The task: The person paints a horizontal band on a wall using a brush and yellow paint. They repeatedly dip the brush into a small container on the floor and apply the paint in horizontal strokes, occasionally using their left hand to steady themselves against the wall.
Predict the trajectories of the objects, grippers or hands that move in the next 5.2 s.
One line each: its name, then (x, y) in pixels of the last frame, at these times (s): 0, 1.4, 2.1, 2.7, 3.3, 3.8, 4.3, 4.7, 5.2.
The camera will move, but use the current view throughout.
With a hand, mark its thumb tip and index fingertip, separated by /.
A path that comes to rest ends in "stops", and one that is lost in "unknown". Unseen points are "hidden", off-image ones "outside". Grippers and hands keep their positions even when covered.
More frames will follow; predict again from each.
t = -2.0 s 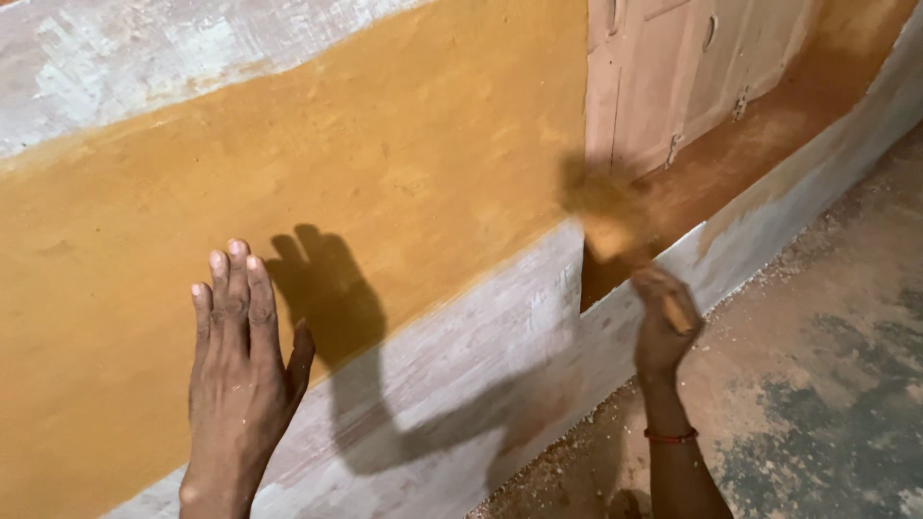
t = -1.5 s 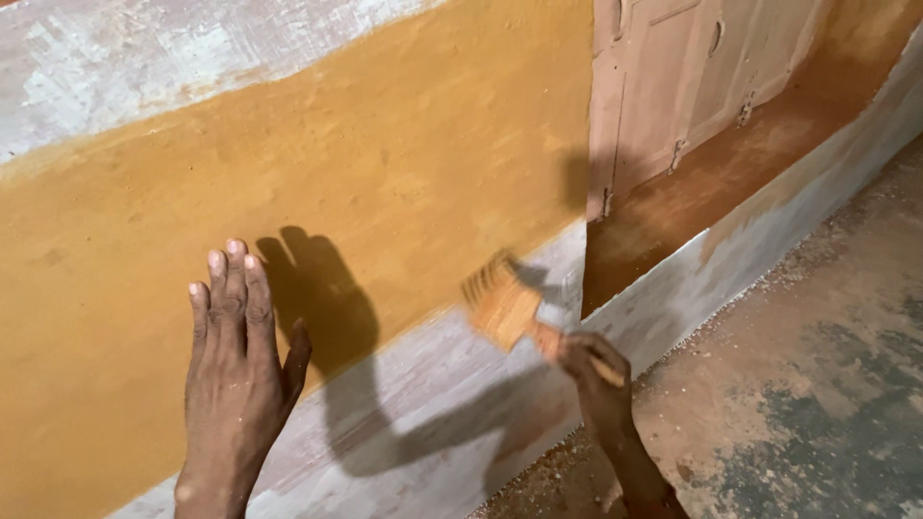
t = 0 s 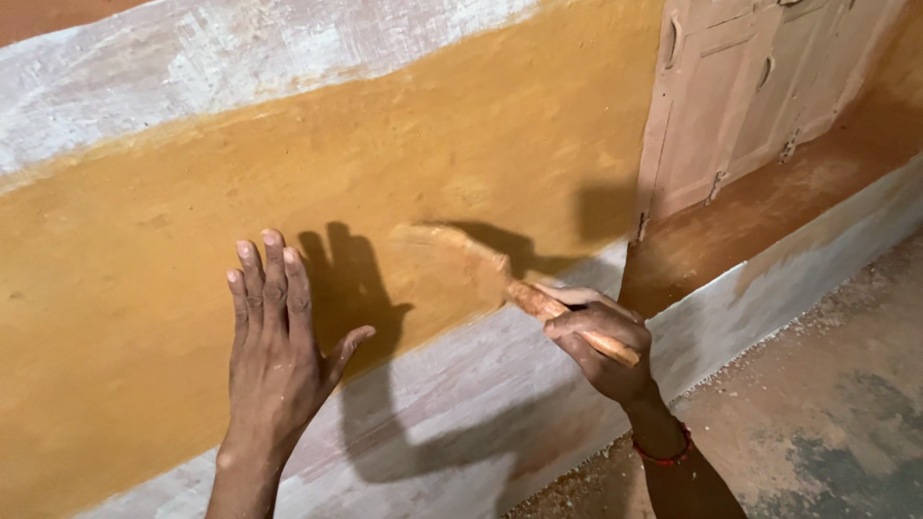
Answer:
wide paintbrush coated in yellow paint: (502, 283) (701, 129) (585, 245) (352, 375) (454, 321) (477, 324) (276, 463) (470, 344) (222, 514)
left hand: (368, 334)/(289, 252) (300, 359)/(209, 274) (263, 383)/(166, 295) (200, 421)/(82, 336) (157, 448)/(25, 370) (122, 465)/outside (60, 477)/outside (61, 494)/outside (65, 518)/outside
right hand: (558, 326)/(559, 322) (695, 184)/(688, 175) (618, 291)/(614, 286) (412, 414)/(410, 413) (469, 370)/(467, 366) (494, 375)/(491, 371) (338, 508)/(331, 509) (488, 395)/(480, 388) outside

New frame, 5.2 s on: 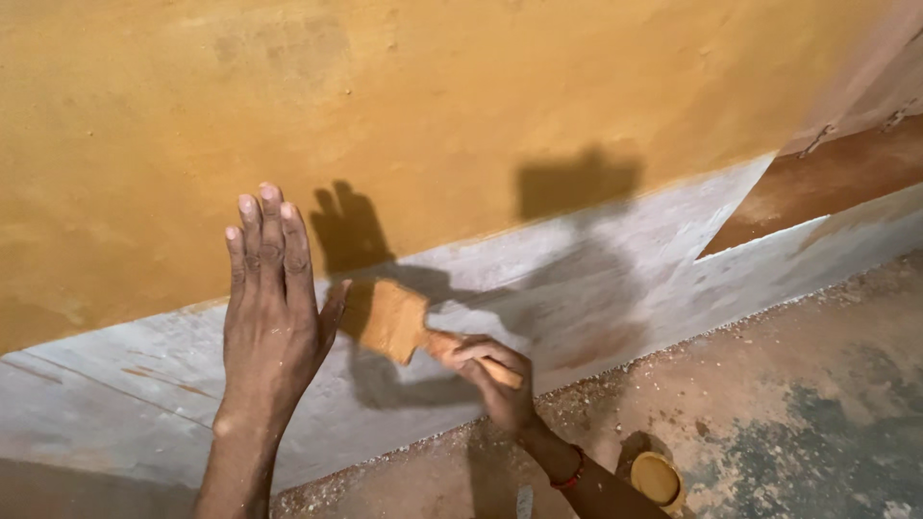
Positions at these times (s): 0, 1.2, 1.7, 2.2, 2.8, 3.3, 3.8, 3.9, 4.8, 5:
wide paintbrush coated in yellow paint: (415, 333) (506, 316) (636, 505) outside (645, 491) stops
left hand: (347, 286)/(287, 209) (310, 347)/(240, 296) (447, 468)/(416, 404) outside/(551, 491) outside/(619, 485) outside/(618, 481) outside/(631, 485) stops
right hand: (467, 360)/(458, 356) (539, 371)/(536, 354) outside outside (639, 507)/(645, 492) (664, 509)/(660, 502) (652, 511)/(655, 499) (647, 506)/(650, 495) (652, 502)/(656, 496) (654, 503)/(655, 501)

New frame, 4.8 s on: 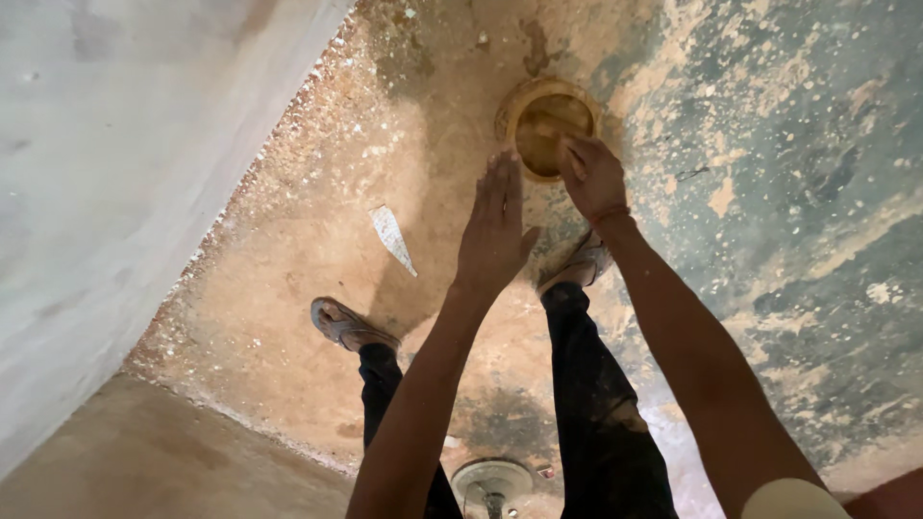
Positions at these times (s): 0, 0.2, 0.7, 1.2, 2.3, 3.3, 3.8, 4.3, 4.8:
wide paintbrush coated in yellow paint: (558, 138) (564, 140) (556, 183) (566, 193) (623, 142) outside hidden hidden outside
left hand: (539, 231)/(513, 160) (536, 233)/(510, 163) (539, 237)/(518, 164) (539, 242)/(520, 169) (414, 293)/(353, 224) unknown
right hand: (561, 154)/(567, 141) (572, 145)/(576, 139) (555, 220)/(559, 196) (585, 218)/(590, 208) (667, 203)/(654, 183) outside unknown

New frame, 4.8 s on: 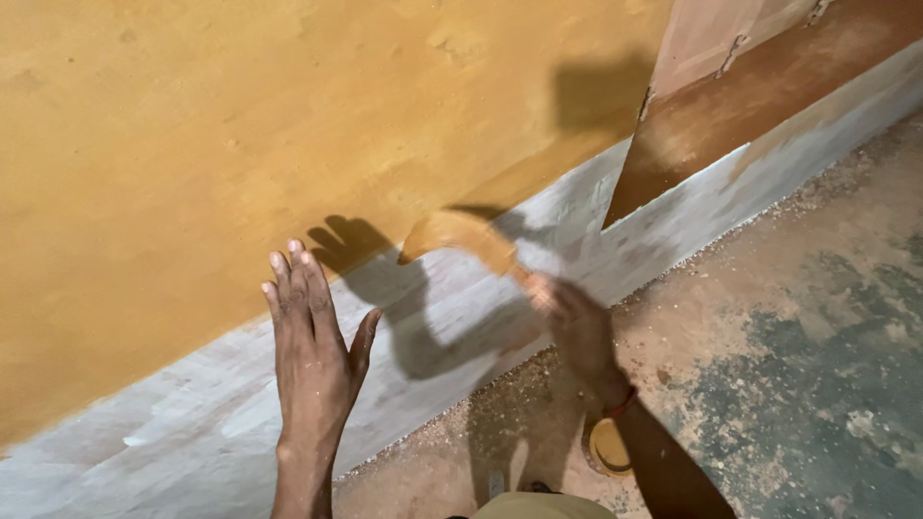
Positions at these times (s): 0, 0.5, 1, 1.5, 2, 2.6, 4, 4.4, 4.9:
wide paintbrush coated in yellow paint: (498, 255) (646, 182) (453, 306) (629, 194) (438, 332) (628, 216) (542, 262) (566, 268) (679, 154)
left hand: (377, 313)/(306, 254) (387, 328)/(322, 269) (374, 327)/(301, 272) (364, 329)/(291, 273) (362, 328)/(287, 276) (369, 334)/(301, 279) (383, 325)/(316, 271) (375, 334)/(307, 284) (365, 351)/(293, 305)
right hand: (552, 305)/(547, 278) (653, 228)/(667, 210) (508, 347)/(502, 322) (639, 242)/(652, 227) (490, 370)/(482, 348) (632, 262)/(646, 247) (563, 301)/(563, 281) (587, 346)/(587, 314) (671, 208)/(688, 190)

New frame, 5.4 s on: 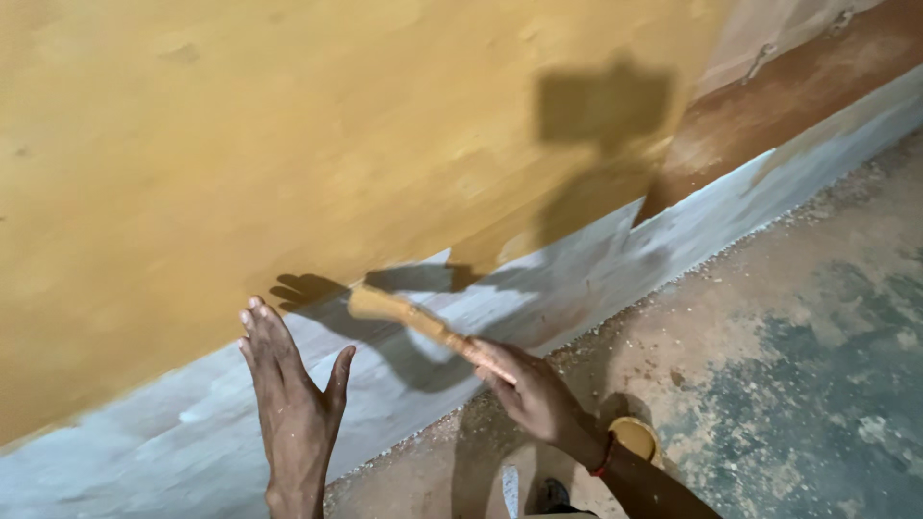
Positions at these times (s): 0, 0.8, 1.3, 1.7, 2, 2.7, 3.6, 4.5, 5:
wide paintbrush coated in yellow paint: (430, 327) (392, 320) (484, 298) (416, 336) (337, 387) (403, 347) (310, 366) (218, 407) (401, 350)
left hand: (350, 350)/(267, 308) (256, 386)/(176, 343) (224, 421)/(133, 388) (236, 422)/(137, 393) (243, 398)/(143, 367) (272, 387)/(175, 358) (151, 437)/(10, 424) (29, 504)/outside outside
right hand: (484, 372)/(475, 337) (415, 381)/(414, 345) (492, 353)/(506, 326) (447, 385)/(424, 370) (384, 434)/(371, 408) (427, 389)/(428, 358) (336, 419)/(335, 385) (254, 472)/(259, 434) (398, 408)/(417, 386)

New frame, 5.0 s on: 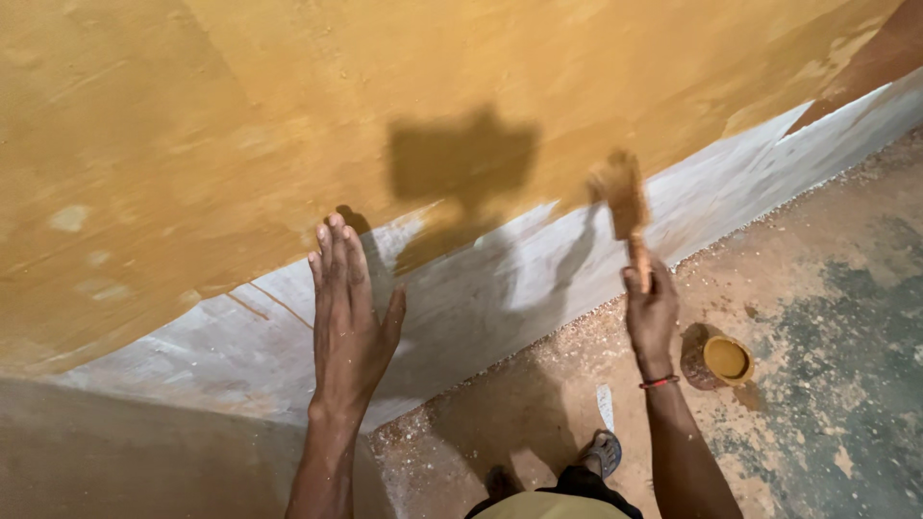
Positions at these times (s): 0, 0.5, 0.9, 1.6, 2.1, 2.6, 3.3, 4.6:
wide paintbrush coated in yellow paint: (632, 221) (436, 339) (640, 236) (593, 225) (509, 264) (740, 157) (558, 251) (787, 153)
left hand: (401, 288)/(346, 230) (403, 282)/(346, 223) (387, 289)/(330, 231) (404, 273)/(367, 213) (478, 272)/(421, 193) (508, 247)/(466, 175) (585, 197)/(560, 123) (580, 196)/(564, 119)
right hand: (628, 271)/(640, 256) (479, 372)/(468, 347) (634, 279)/(644, 272) (607, 275)/(616, 251) (552, 314)/(544, 279) (744, 210)/(753, 197) (600, 283)/(582, 264) (786, 198)/(798, 186)

